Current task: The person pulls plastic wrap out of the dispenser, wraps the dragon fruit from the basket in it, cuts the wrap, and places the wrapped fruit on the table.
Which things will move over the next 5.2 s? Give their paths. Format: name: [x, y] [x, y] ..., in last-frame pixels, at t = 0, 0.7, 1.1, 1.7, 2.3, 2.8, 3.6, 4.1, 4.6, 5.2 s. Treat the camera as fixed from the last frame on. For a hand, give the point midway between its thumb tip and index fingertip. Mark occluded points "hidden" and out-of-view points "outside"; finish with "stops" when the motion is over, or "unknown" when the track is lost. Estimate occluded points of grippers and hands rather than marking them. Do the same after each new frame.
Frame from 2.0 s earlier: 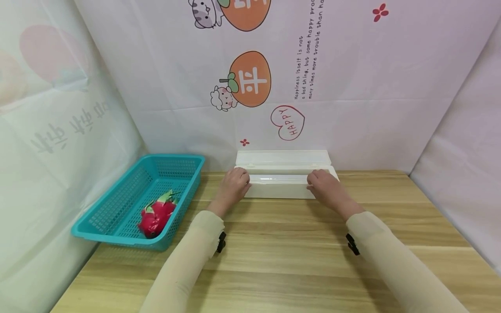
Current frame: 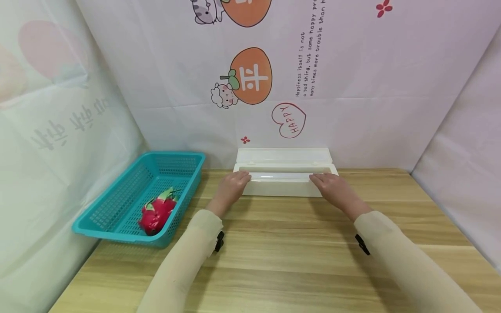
left hand: [253, 178] [252, 179] [252, 179] [252, 181] [250, 184] [248, 184] [242, 185] [238, 182] stops
right hand: [321, 180] [323, 180] [324, 181] [326, 182] [330, 184] [335, 187] [346, 184] [356, 181] [358, 182] [352, 186]

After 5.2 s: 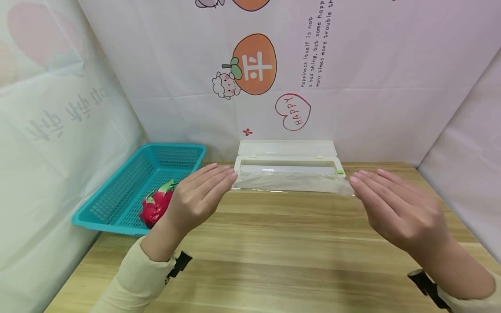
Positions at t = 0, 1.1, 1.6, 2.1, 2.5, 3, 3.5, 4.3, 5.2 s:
clear plastic wrap: [291, 181] [291, 206] [289, 214] [288, 221] [286, 226] [285, 228] stops
left hand: [239, 179] [244, 219] [247, 233] [248, 253] [249, 264] [252, 268] [251, 276] [251, 267] [232, 231]
right hand: [364, 185] [355, 231] [347, 250] [336, 269] [327, 295] [323, 296] [319, 283] [320, 263] [332, 233]

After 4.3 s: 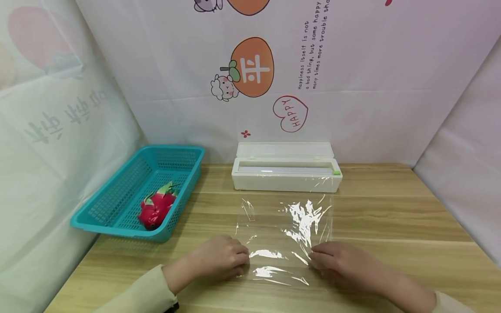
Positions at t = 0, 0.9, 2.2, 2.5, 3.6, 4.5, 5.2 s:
left hand: [250, 267] [231, 231] [176, 193] [165, 190] [165, 195] [167, 201] [168, 201]
right hand: [319, 261] [330, 232] [329, 236] stops

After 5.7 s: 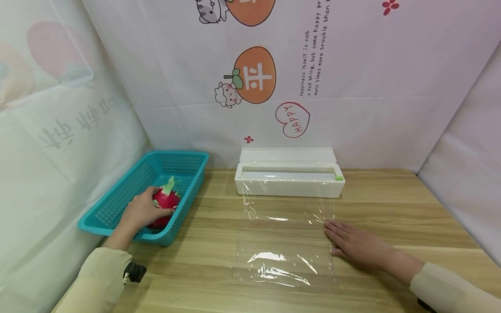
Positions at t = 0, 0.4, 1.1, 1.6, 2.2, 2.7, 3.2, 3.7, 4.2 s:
red dragon fruit with green leaves: [163, 204] [164, 195] [161, 186] [160, 181] [161, 178] [181, 176] [202, 180] [227, 187] [252, 196]
left hand: [171, 199] [171, 194] [168, 190] [166, 184] [169, 182] [188, 182] [211, 187] [234, 194] [258, 204]

